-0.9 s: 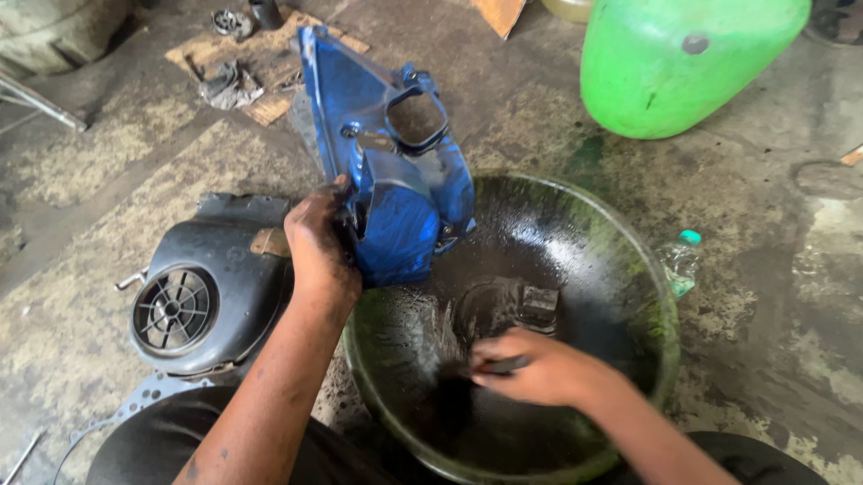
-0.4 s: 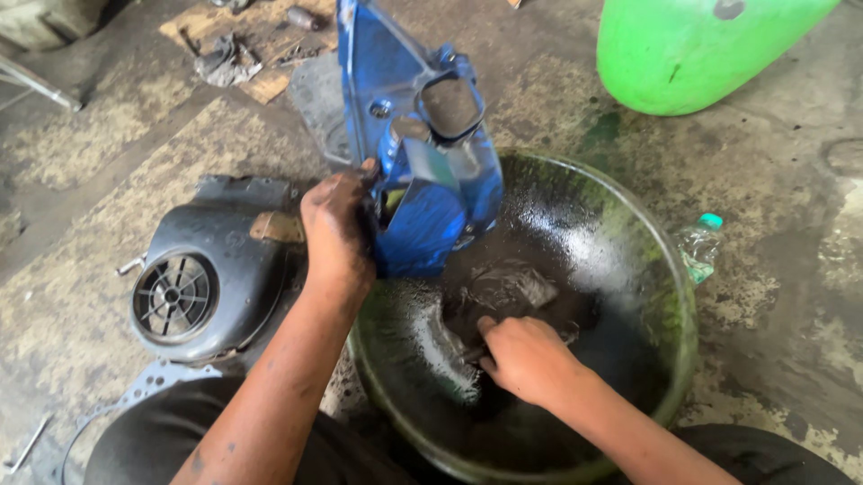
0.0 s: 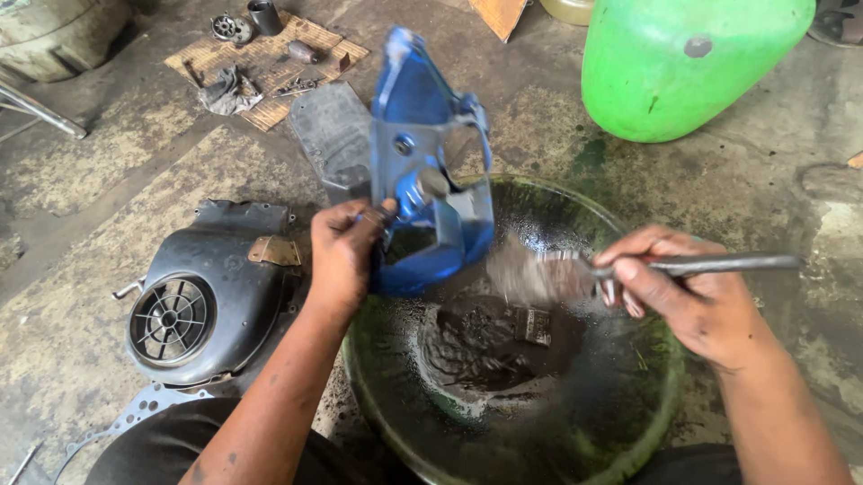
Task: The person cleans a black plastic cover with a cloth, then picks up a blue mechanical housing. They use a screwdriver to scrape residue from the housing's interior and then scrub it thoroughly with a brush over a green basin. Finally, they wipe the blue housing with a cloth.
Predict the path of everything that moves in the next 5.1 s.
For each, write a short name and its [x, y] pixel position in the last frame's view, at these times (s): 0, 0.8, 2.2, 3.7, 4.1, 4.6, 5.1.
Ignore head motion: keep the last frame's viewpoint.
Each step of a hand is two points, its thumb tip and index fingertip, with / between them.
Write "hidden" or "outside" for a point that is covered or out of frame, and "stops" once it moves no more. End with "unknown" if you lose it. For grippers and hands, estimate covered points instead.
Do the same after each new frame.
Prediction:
blue mechanical housing: [425, 175] [433, 190] [494, 249] [433, 218] [437, 205] [444, 220] [427, 229]
paintbrush with dark handle: [607, 272] [637, 227] [717, 206] [530, 353] [498, 406] stops
green basin: [512, 337] [512, 337] [512, 337] [512, 337] [509, 330] [507, 298] [534, 305]
left hand: [386, 204]/[379, 235] [393, 213]/[391, 238] [459, 282]/[437, 293] [419, 262]/[402, 257] [420, 259]/[400, 258] [421, 278]/[403, 274] [404, 279]/[385, 275]
right hand: [616, 271]/[599, 262] [633, 231]/[621, 238] [664, 231]/[650, 236] [553, 363]/[522, 341] [636, 314]/[684, 276] [636, 284]/[642, 289] [753, 437]/[735, 393]

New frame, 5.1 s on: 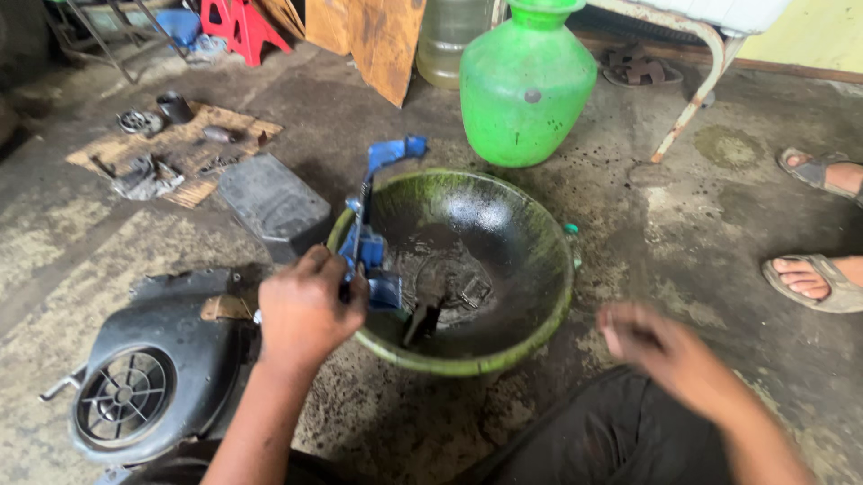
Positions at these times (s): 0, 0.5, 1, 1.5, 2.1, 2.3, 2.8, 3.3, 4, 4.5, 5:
blue mechanical housing: [367, 236] [380, 246] [451, 285] [472, 324] [445, 264] [460, 243] [415, 245] [430, 257] [378, 231] [439, 252] [428, 258]
grey and black cloth: hidden hidden [675, 428] [585, 273] [536, 283] [482, 201] [546, 288] [528, 264] [499, 304] [485, 359] [509, 346]
left hand: [355, 277]/[340, 277] [365, 287]/[349, 295] [418, 338]/[395, 351] [422, 382]/[430, 371] [408, 300]/[400, 311] [435, 273]/[412, 308] [358, 279]/[361, 291] [390, 292]/[387, 303] [310, 276]/[335, 278] [404, 296]/[407, 313] [361, 298]/[380, 300]
right hand: [624, 344]/[610, 322] outside/[623, 484] [708, 448]/[716, 393] [559, 325]/[562, 291] [567, 227]/[568, 209] [491, 238]/[489, 221] [585, 243]/[578, 247] [495, 287]/[502, 259] [532, 303]/[556, 270] [490, 278]/[481, 269] [487, 322]/[491, 260]

